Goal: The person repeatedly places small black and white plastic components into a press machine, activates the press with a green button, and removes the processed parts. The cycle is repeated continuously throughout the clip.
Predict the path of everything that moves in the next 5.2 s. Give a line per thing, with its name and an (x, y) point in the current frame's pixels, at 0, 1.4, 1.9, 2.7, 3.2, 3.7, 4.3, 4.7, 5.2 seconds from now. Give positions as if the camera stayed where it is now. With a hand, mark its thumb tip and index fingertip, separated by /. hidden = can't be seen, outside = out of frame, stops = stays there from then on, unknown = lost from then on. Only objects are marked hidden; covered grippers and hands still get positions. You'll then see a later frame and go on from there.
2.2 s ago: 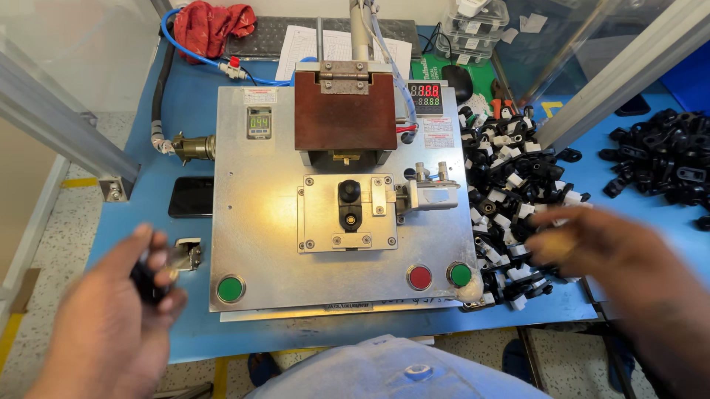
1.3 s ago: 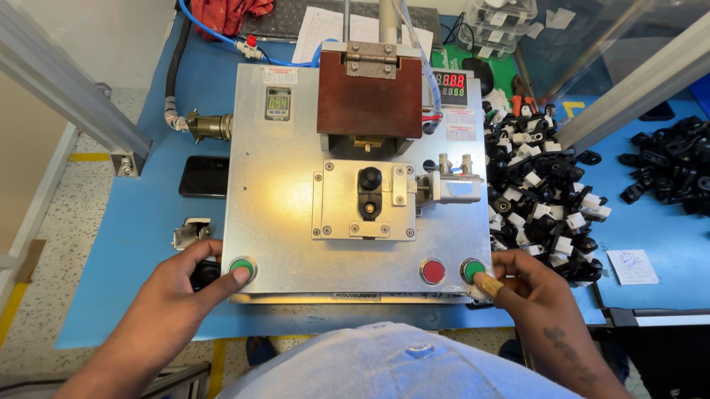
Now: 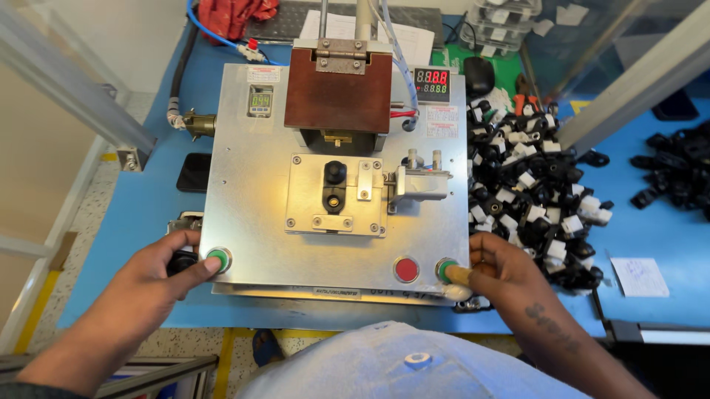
black and white plastic component: (182, 263) (127, 147) (155, 256) (161, 268) (164, 275) (151, 289) (173, 270) (176, 260) (181, 252)
black and white plastic component: (334, 187) (177, 152) (186, 254) (185, 249) (185, 247) (162, 255) (191, 263) (191, 256) (196, 248)
black and white plastic component: hidden (377, 191) (357, 196) (350, 195) (361, 196) (348, 192) (338, 192) stops
left hand: (223, 258)/(212, 256) (177, 133)/(167, 132) (201, 244)/(188, 243) (225, 265)/(213, 260) (180, 237)/(191, 226) (172, 240)/(181, 248) (216, 267)/(219, 257) (231, 263)/(223, 259) (229, 263)/(223, 255)
right hand: (446, 267)/(446, 264) (330, 185)/(331, 165) (338, 198)/(334, 166) (448, 273)/(452, 265) (322, 211)/(310, 191) (331, 195)/(318, 184) (338, 177)/(320, 165) (452, 277)/(466, 261) (450, 271)/(452, 266)

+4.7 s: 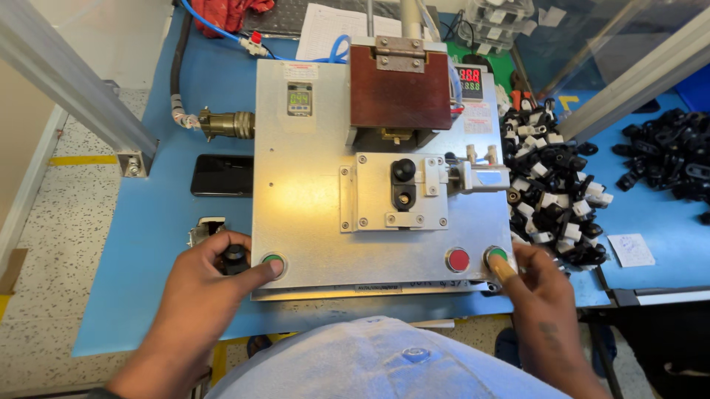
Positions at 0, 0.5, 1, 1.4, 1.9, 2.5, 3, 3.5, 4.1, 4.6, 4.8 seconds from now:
black and white plastic component: (223, 264) (222, 255) (198, 258) (253, 210) hidden hidden (215, 262) (218, 259) (193, 268) (209, 259) (211, 258)
black and white plastic component: (236, 258) (236, 250) (212, 252) (270, 203) hidden hidden hidden hidden hidden hidden hidden
black and white plastic component: (403, 185) (403, 185) (403, 185) (403, 185) (400, 188) (222, 259) (235, 259) (239, 256) (221, 260) (235, 253) (238, 252)
black and white plastic component: hidden hidden hidden (572, 187) (498, 159) (413, 186) (390, 181) (390, 181) (392, 177) (398, 186) (401, 187)
left hand: (283, 262)/(268, 259) (273, 263)/(259, 256) (254, 263)/(228, 255) (311, 204)/(293, 195) (414, 179)/(403, 155) (223, 247)/(223, 245) (273, 268)/(262, 262) (270, 261)/(261, 262) (241, 248)/(232, 260) (267, 252)/(255, 260) (267, 261)/(251, 265)
right hand: (496, 259)/(504, 243) (490, 253)/(487, 249) (491, 243)/(485, 236) (568, 193)/(596, 181) (523, 175)/(507, 145) (412, 184)/(397, 160) (493, 253)/(506, 233) (506, 255)/(501, 236) (403, 196)/(402, 185) (415, 182)/(408, 177) (420, 184)/(411, 178)

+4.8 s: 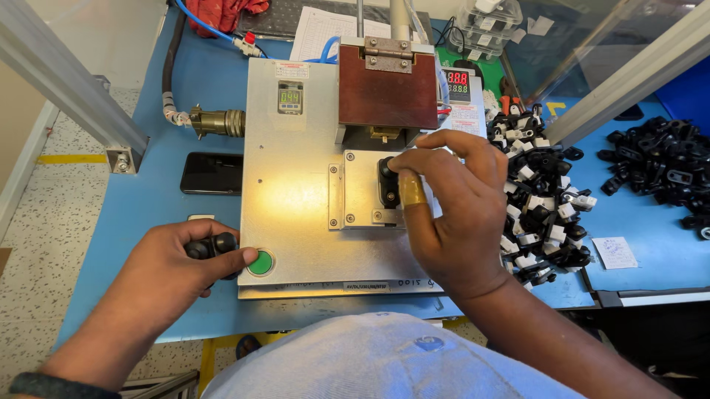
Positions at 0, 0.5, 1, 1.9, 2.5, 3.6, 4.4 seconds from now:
black and white plastic component: (197, 249) (204, 244) (210, 247) (200, 250) (202, 246) (340, 188) (136, 259)
black and white plastic component: (225, 245) (225, 244) (226, 247) (218, 246) (222, 244) (343, 176) (175, 242)
black and white plastic component: (388, 182) (387, 184) (387, 184) (387, 184) (387, 184) (377, 183) (207, 248)
black and white plastic component: hidden hidden hidden hidden hidden (535, 139) (395, 183)
left hand: (254, 254)/(238, 258) (262, 264)/(238, 258) (267, 271)/(239, 261) (262, 262)/(237, 265) (264, 267)/(243, 260) (392, 195)/(368, 164) (200, 247)/(197, 235)
right hand: (404, 176)/(396, 169) (447, 206)/(442, 182) (480, 263)/(477, 253) (475, 258)/(472, 252) (480, 256)/(473, 249) (569, 142)/(562, 128) (368, 165)/(370, 153)

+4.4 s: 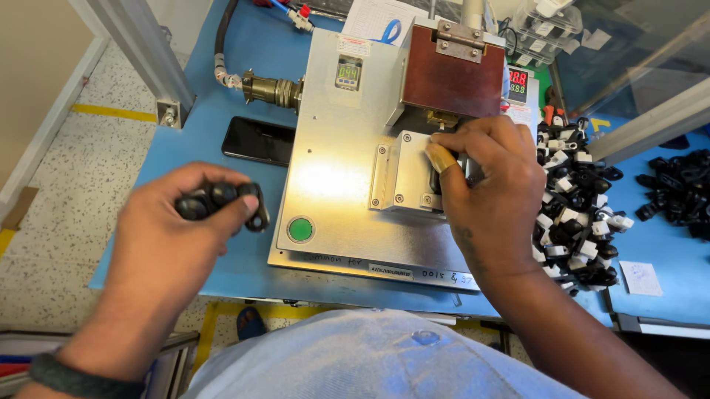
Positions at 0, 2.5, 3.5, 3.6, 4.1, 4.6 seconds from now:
left hand: (253, 204)/(249, 192) (50, 244)/(10, 227) (306, 233)/(296, 223) (301, 235)/(289, 223) (288, 232)/(274, 222) (288, 230)/(268, 226)
right hand: (434, 145)/(439, 133) (472, 173)/(462, 163) (517, 261)/(514, 252) (516, 259)/(511, 250) (509, 258)/(506, 248) (496, 256)/(504, 256)

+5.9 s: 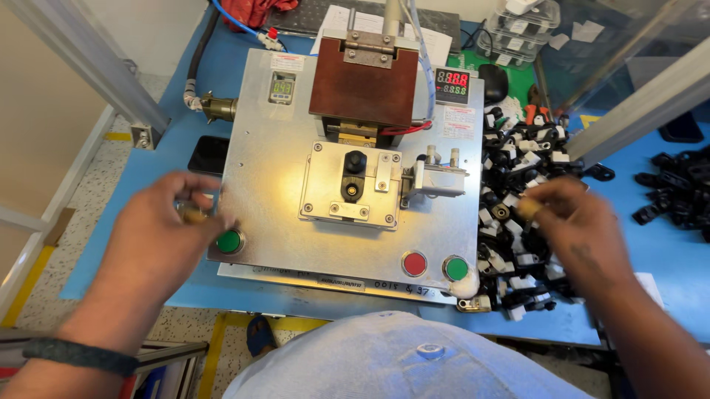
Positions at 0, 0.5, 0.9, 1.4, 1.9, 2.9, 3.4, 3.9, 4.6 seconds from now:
black and white plastic component: (353, 176) (347, 169) (228, 117) (185, 232) (194, 240) (213, 241) (216, 241) (210, 244) (197, 241)
black and white plastic component: hidden (542, 155) (374, 183) (364, 182) (356, 179) (368, 175) (373, 176) (367, 179) (380, 183)
left hand: (239, 218)/(223, 193) (359, 175)/(345, 145) (239, 107)/(229, 103) (205, 231)/(213, 227) (229, 243)/(234, 238) (247, 260)/(238, 232) (252, 261)/(242, 236) (250, 259)/(243, 236) (240, 245)/(239, 242)
right hand: (516, 215)/(521, 209) (551, 173)/(554, 147) (353, 176)/(354, 152) (338, 178)/(336, 152) (456, 277)/(462, 266) (337, 198)/(335, 184) (358, 183)/(351, 174) (359, 179)/(344, 176) (469, 285)/(481, 267)

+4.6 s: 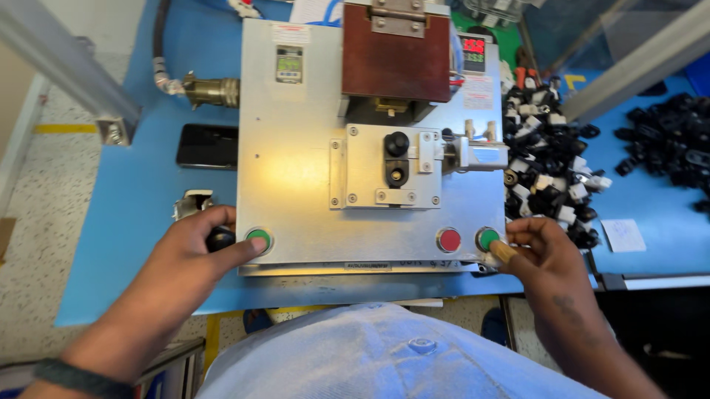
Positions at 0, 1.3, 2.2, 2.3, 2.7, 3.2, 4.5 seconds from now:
black and white plastic component: (220, 238) (365, 148) (185, 228) (195, 231) (209, 229) (211, 234) hidden
black and white plastic component: (396, 158) (369, 152) (216, 229) (221, 234) (212, 223) (214, 225) (184, 182)
black and white plastic component: hidden (525, 148) (396, 160) (398, 160) (387, 156) (387, 156) (395, 152)
left hand: (270, 238)/(263, 234) (409, 149)/(396, 125) (220, 212)/(217, 212) (233, 218)/(226, 218) (265, 236)/(246, 224) (265, 235)/(252, 229) (195, 173)/(200, 172)
right hand: (497, 250)/(503, 231) (533, 155)/(536, 136) (400, 152)/(402, 136) (405, 152)/(405, 136) (488, 200)/(512, 158) (480, 231)/(482, 228) (414, 157)/(400, 151)

